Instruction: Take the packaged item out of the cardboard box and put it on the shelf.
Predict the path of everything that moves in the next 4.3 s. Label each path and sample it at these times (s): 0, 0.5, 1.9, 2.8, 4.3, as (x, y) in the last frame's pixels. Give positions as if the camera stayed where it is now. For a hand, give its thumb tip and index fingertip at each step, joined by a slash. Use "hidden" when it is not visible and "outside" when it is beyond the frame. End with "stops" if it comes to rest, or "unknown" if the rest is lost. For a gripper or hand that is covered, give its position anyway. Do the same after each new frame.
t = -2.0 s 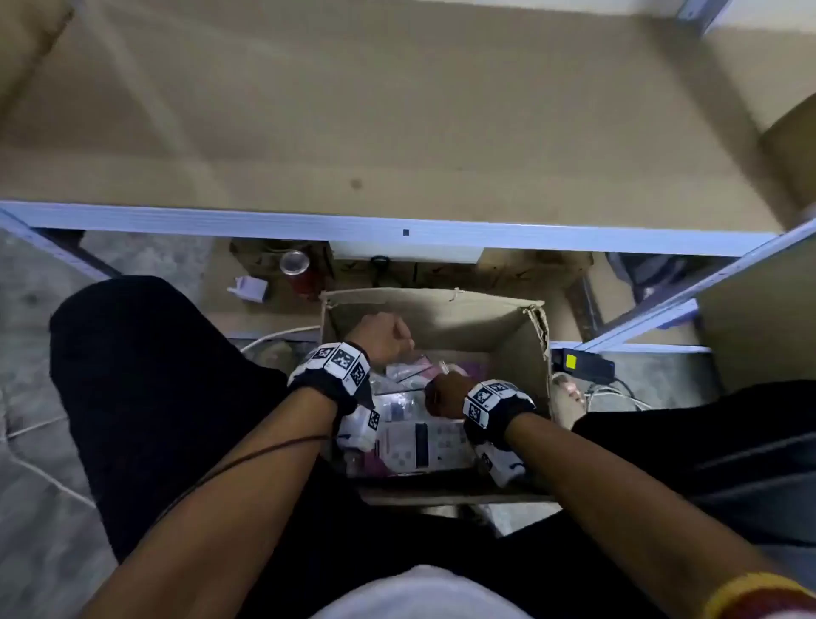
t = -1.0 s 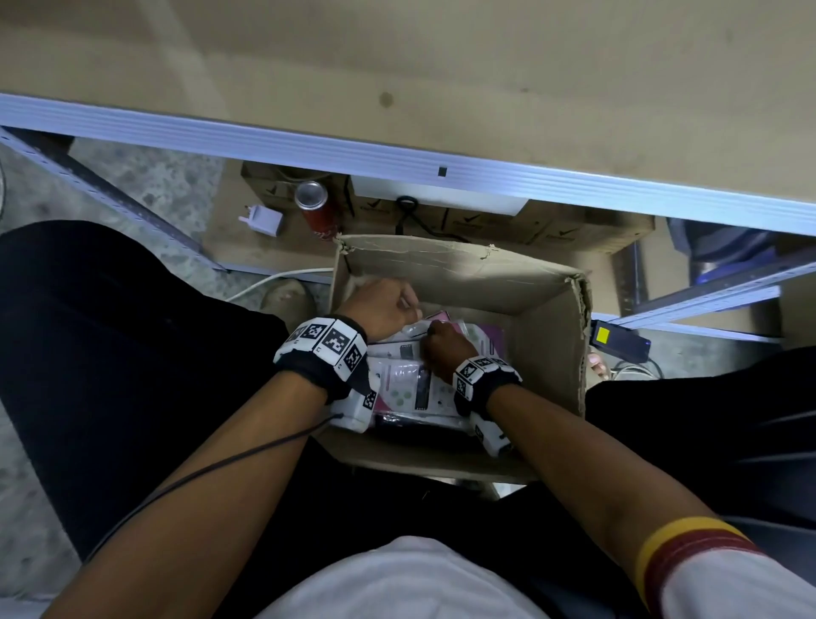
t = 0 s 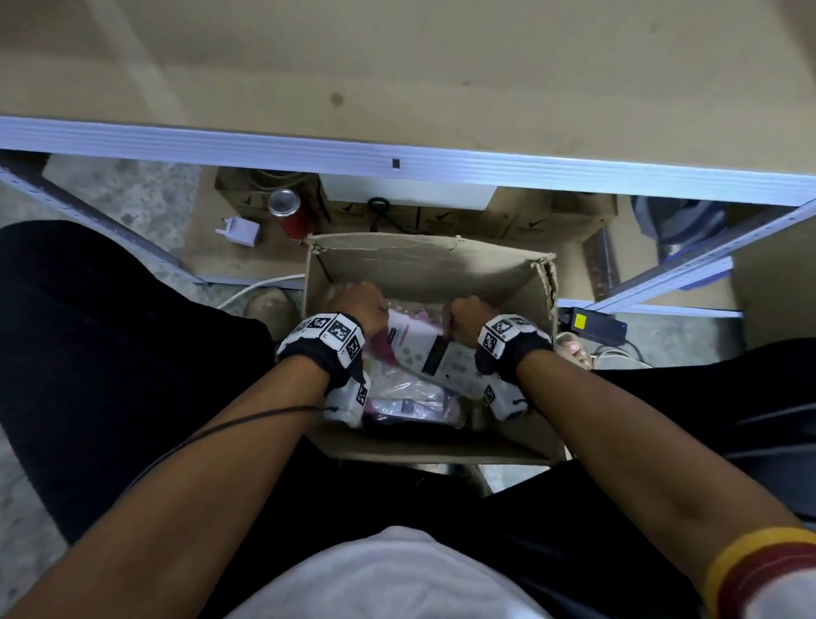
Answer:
pink and white packet: (431, 354) (445, 307) (431, 309) (502, 286) outside
cream packet with green label: (402, 387) (417, 375) (423, 384) (416, 334) outside
left hand: (383, 305)/(379, 316) (388, 355)/(397, 335) (395, 355)/(406, 359) (404, 279)/(398, 272) outside
right hand: (450, 331)/(450, 331) (468, 291)/(465, 292) (465, 287)/(456, 284) (542, 230)/(537, 224) outside

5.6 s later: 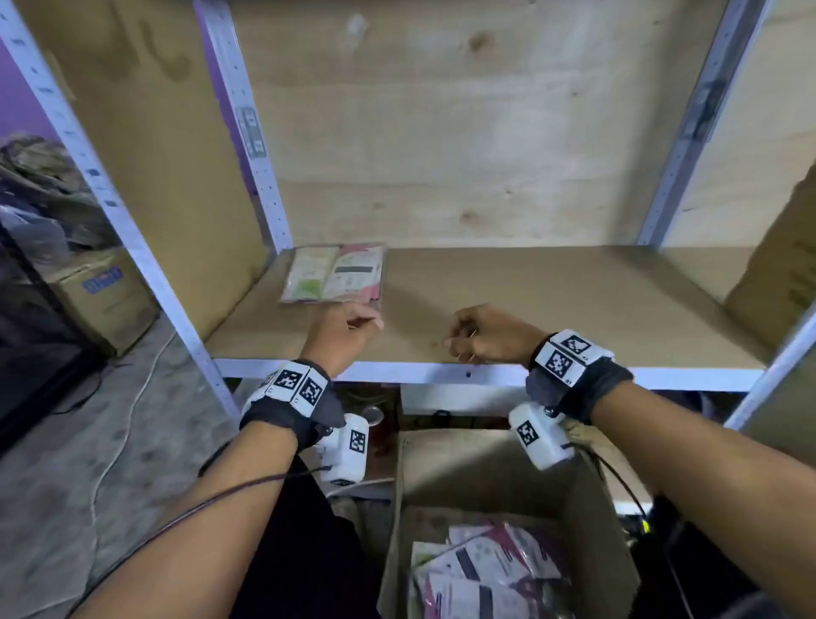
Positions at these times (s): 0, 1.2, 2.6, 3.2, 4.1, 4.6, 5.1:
pink and white packet: (478, 599) (478, 599) (481, 548) (495, 495) (496, 484) (494, 487) (494, 490)
cream packet with green label: hidden hidden hidden (492, 563) (492, 563) (495, 600) (499, 612)
left hand: (380, 322)/(382, 320) (456, 510)/(445, 507) (454, 529)/(444, 535) (454, 547)/(459, 524) (459, 529)/(466, 508) (456, 569)/(461, 564) (464, 585)/(473, 575)
right hand: (450, 344)/(452, 344) (506, 553)/(502, 536) (497, 525)/(493, 518) (519, 489)/(516, 484) (530, 482)/(524, 474) stops

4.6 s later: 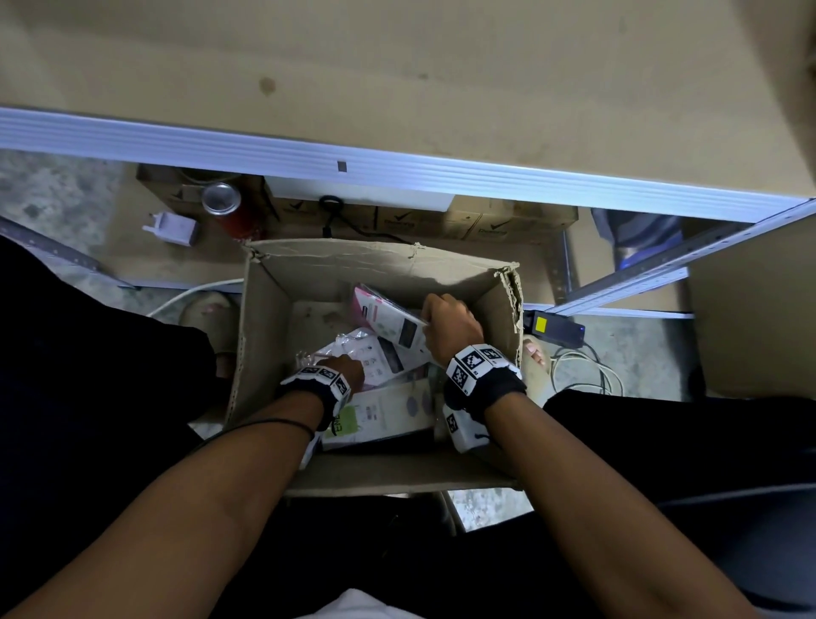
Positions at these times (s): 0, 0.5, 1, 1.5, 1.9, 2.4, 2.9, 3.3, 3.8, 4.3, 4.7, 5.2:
pink and white packet: (393, 324) (392, 327) (395, 326) (398, 314) (399, 316) (404, 321) (375, 321) (411, 332) (544, 192) outside outside outside
cream packet with green label: (380, 415) (382, 424) (387, 396) (384, 359) (378, 360) (377, 354) (379, 377) (382, 381) (331, 233) outside outside outside
left hand: (344, 391)/(350, 383) (350, 405)/(363, 391) (356, 370)/(356, 365) (361, 329)/(365, 320) (363, 334)/(367, 317) (357, 331)/(359, 323) (353, 355)/(360, 357) (344, 333)/(357, 338) (257, 97)/(263, 89) outside outside outside
right hand: (431, 326)/(428, 318) (432, 329)/(428, 320) (432, 330)/(429, 321) (431, 340)/(432, 311) (427, 352)/(433, 317) (438, 347)/(442, 315) (431, 318)/(418, 280) (483, 297)/(458, 277) (629, 154)/(624, 129) outside outside outside

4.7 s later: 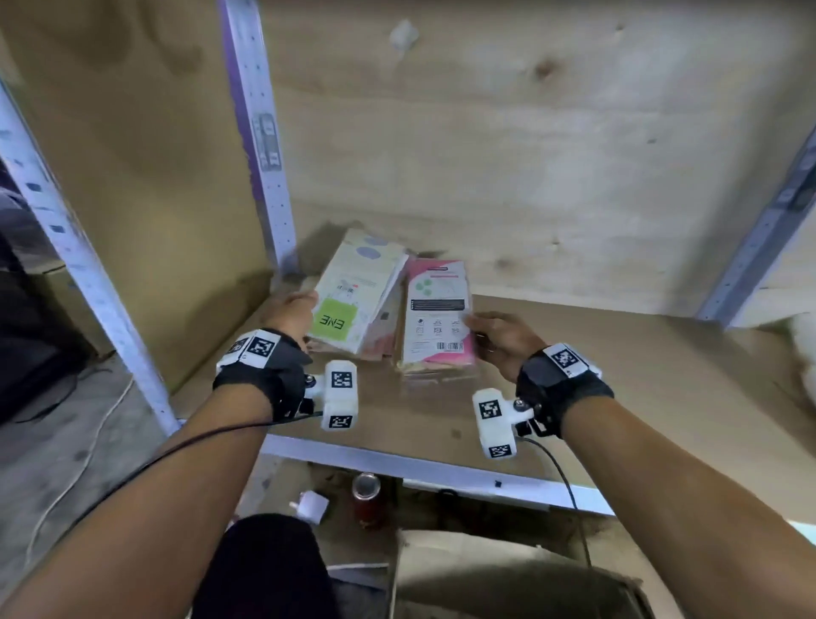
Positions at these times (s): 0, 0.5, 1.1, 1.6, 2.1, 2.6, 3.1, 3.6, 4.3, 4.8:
pink and white packet: (437, 315) (370, 302) (372, 336) stops
cream packet with green label: (357, 290) (312, 307) (317, 298) (318, 346) stops
left hand: (315, 293)/(318, 300) (278, 317)/(275, 313) (319, 313)/(301, 297) (479, 496)/(485, 503) outside outside outside outside stops
right hand: (462, 320)/(459, 323) (392, 311)/(393, 316) (432, 333)/(431, 334) (555, 527)/(558, 536) outside outside outside outside outside outside

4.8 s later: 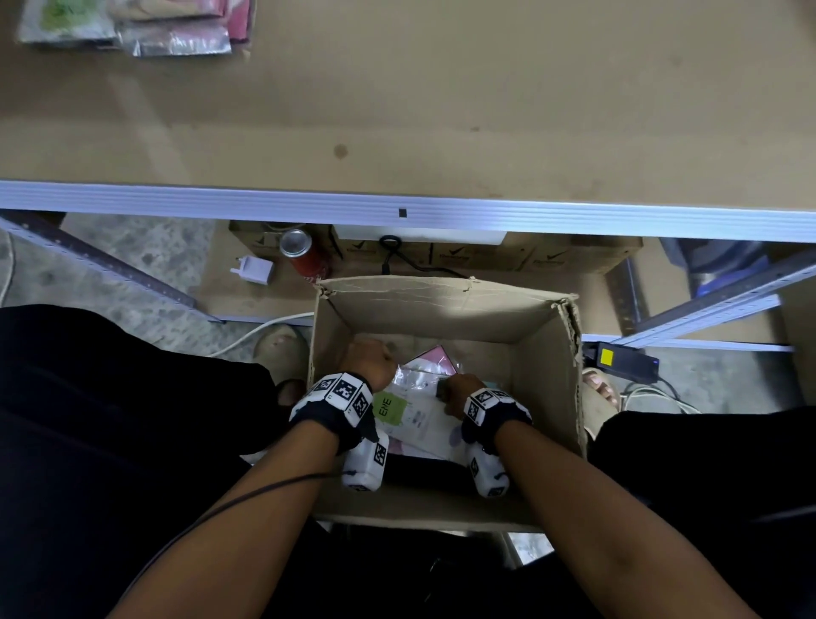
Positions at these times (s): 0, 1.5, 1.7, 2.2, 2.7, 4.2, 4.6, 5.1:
cream packet with green label: (418, 421) (464, 383) (467, 380) (481, 370) (467, 375) (555, 138) outside outside
black and pink packet: (423, 468) (423, 468) (423, 468) (435, 400) (422, 403) (234, 329) outside outside
left hand: (385, 351)/(384, 364) (412, 438)/(413, 416) (412, 435)/(412, 421) (415, 383)/(417, 380) (413, 383)/(414, 372) (213, 118)/(217, 114) outside outside
right hand: (451, 401)/(445, 391) (505, 377)/(498, 372) (505, 378)/(500, 367) (521, 381)/(516, 360) (504, 376)/(502, 355) (713, 19)/(671, 3) outside outside

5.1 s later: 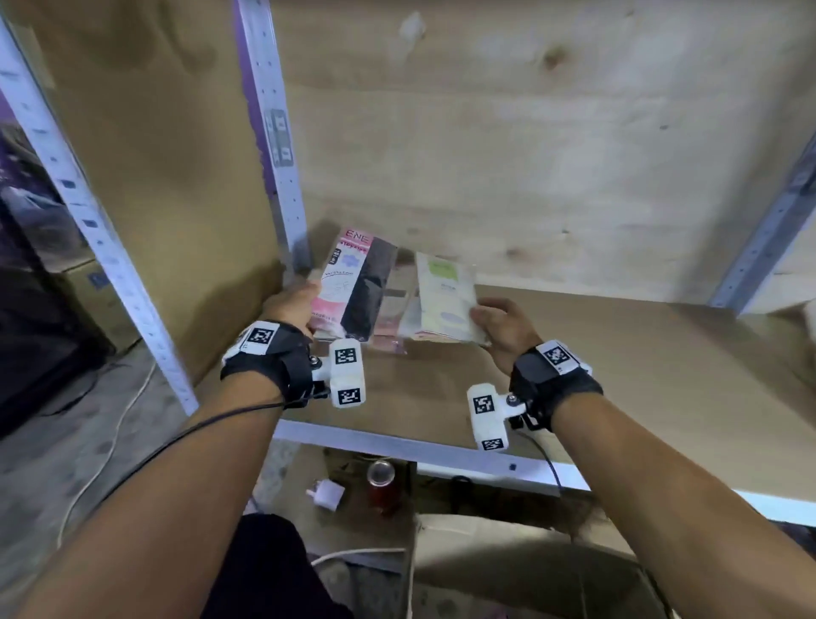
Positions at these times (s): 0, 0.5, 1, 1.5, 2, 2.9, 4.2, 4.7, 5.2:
cream packet with green label: (444, 299) (385, 292) (380, 296) (380, 296) (380, 296) hidden hidden hidden hidden
black and pink packet: (353, 285) (328, 291) (326, 294) (318, 321) (318, 321) hidden hidden hidden hidden
left hand: (320, 280)/(318, 291) (296, 289)/(294, 293) (306, 273)/(302, 286) (440, 399)/(434, 397) (508, 596)/(502, 597) outside outside outside outside
right hand: (471, 317)/(479, 310) (404, 297)/(419, 289) (422, 304)/(427, 302) (550, 473)/(543, 472) outside outside outside outside outside

